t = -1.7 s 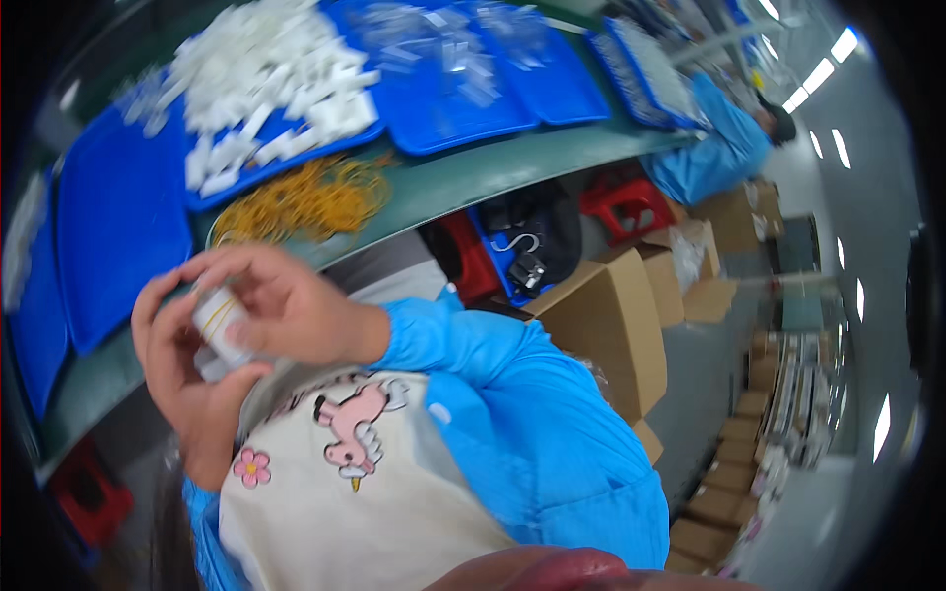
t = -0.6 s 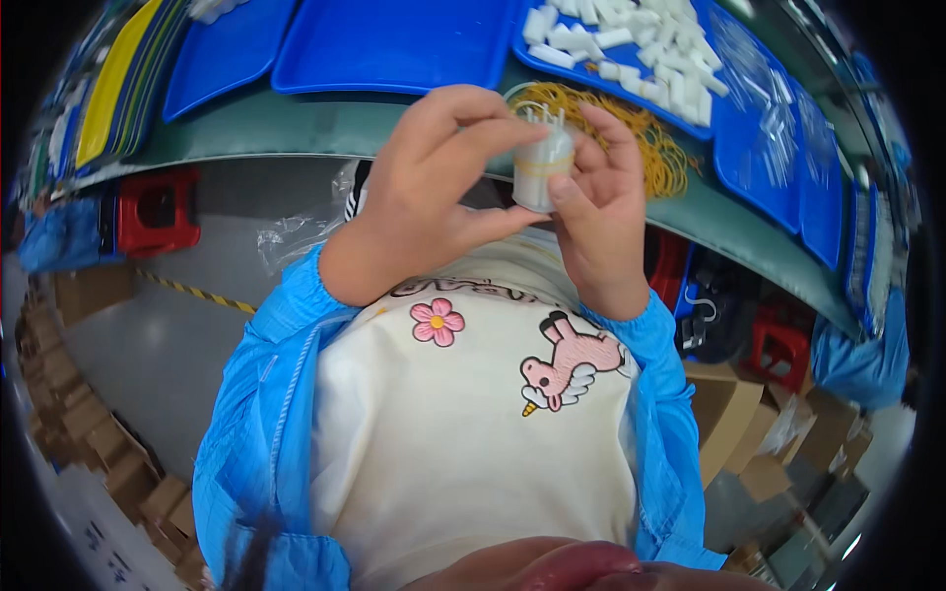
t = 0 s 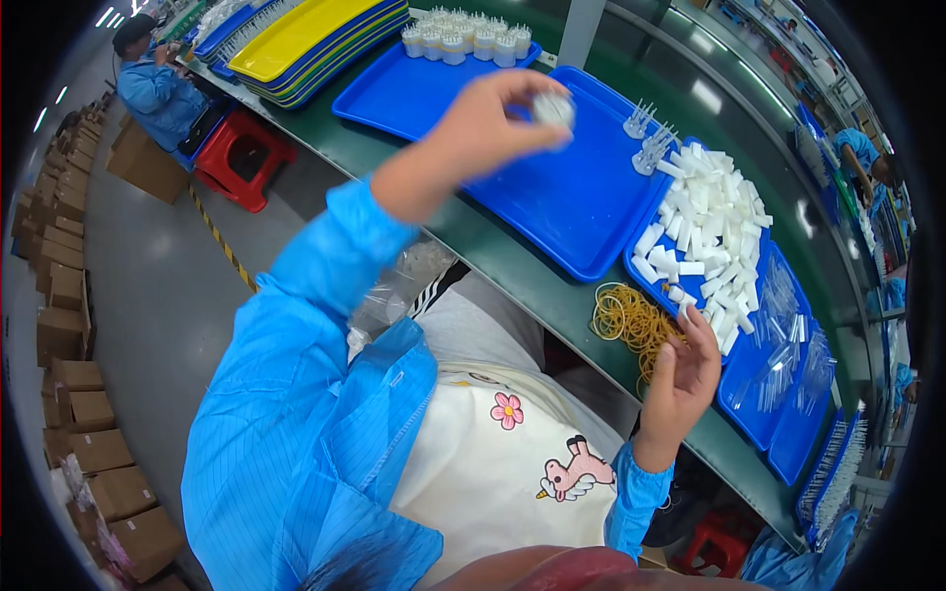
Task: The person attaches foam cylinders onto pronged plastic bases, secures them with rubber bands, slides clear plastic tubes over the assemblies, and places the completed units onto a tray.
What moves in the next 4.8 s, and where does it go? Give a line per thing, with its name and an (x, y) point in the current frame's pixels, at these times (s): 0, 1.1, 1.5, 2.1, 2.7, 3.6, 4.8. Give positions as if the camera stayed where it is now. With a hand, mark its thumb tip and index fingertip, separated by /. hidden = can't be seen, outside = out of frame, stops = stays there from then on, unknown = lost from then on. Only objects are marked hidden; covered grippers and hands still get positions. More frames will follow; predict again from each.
rubber-banded white foam assembly: (553, 112) (470, 48) hidden hidden hidden hidden hidden
clear pronged plastic base: (639, 120) (639, 120) (639, 120) (632, 122) (688, 196) (679, 230) (683, 207)
white foam cylinder: hidden hidden hidden hidden (735, 262) (707, 264) (680, 225)
left hand: (562, 144)/(564, 106) (472, 53)/(468, 28) (547, 75)/(546, 42) (623, 132)/(625, 113) (665, 203)/(676, 178) (660, 254)/(674, 219) (658, 215)/(669, 190)
right hand: (668, 350)/(692, 325) (688, 373)/(692, 365) (701, 362)/(708, 350) (667, 286)/(671, 275) (735, 277)/(744, 270) (714, 284)/(725, 264) (734, 270)/(740, 263)

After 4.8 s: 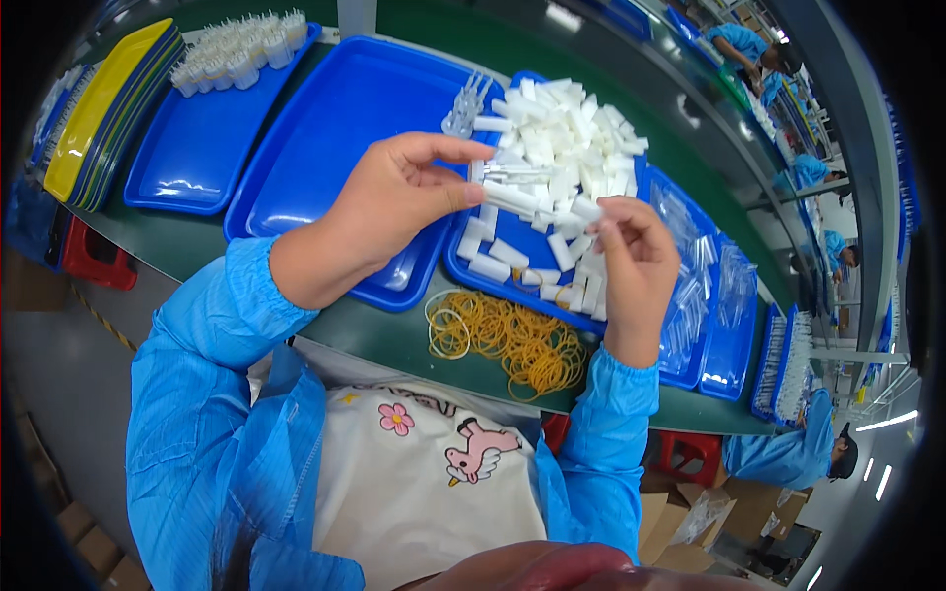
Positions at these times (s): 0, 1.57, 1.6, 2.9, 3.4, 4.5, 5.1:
clear pronged plastic base: (503, 180) (505, 193) (506, 192) (515, 234) (517, 214) (514, 205) (508, 217)
left hand: (474, 195)/(487, 154) (483, 199)/(498, 162) (484, 201)/(500, 164) (488, 247)/(510, 210) (492, 228)/(508, 190) (484, 211)/(501, 172) (477, 230)/(502, 185)
right hand: (601, 224)/(608, 215) (571, 251)/(583, 230) (576, 248)/(588, 227) (591, 232)/(603, 233) (604, 223)/(609, 215) (556, 232)/(564, 209) (599, 218)/(592, 219)

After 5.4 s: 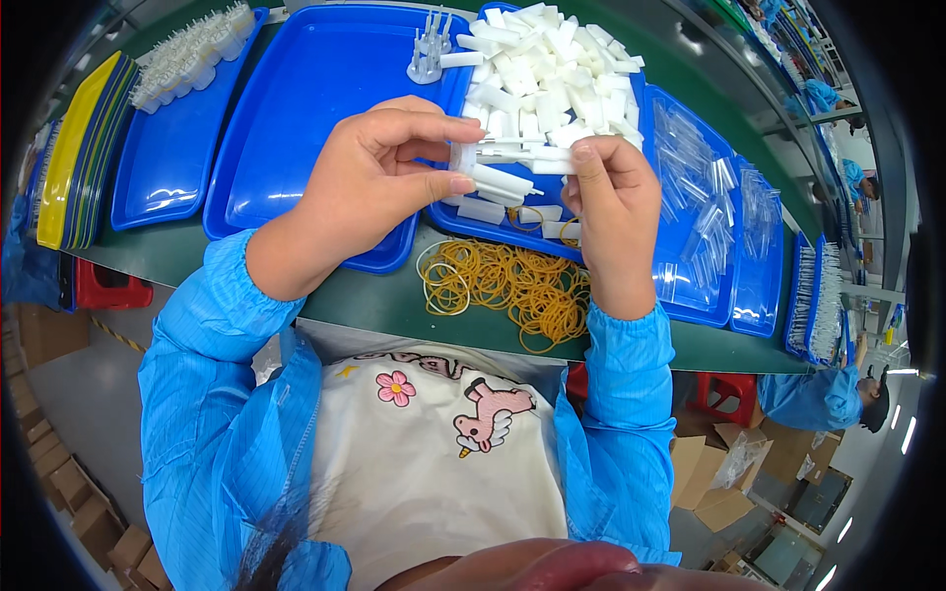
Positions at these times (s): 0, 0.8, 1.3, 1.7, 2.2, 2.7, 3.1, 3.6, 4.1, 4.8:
clear pronged plastic base: (488, 163) (489, 167) (489, 132) (439, 146) (498, 143) (493, 175) (493, 172) (462, 140) (439, 240) (459, 367)
white foam cylinder: (551, 160) (546, 157) (496, 116) hidden hidden hidden hidden hidden hidden hidden
white foam cylinder: hidden hidden hidden (542, 167) (585, 138) (542, 175) (505, 168) hidden hidden hidden
clear plastic tube: hidden hidden hidden hidden hidden hidden hidden hidden (677, 216) (556, 347)
left hand: (461, 189)/(481, 137) (458, 193)/(480, 147) (457, 148)/(475, 103) (404, 152)/(408, 123) (456, 169)/(475, 109) (459, 200)/(482, 145) (460, 195)/(482, 143) (432, 146)/(448, 107) (397, 263)/(401, 206) (434, 397)/(440, 348)
right hand: (576, 148)/(571, 158) (570, 160)/(577, 147) (603, 159)/(603, 136) (557, 167)/(564, 158) (600, 158)/(607, 134) (562, 192)/(566, 158) (526, 183)/(527, 157) (670, 206)/(678, 193) (682, 237)/(691, 214) (574, 362)/(585, 333)

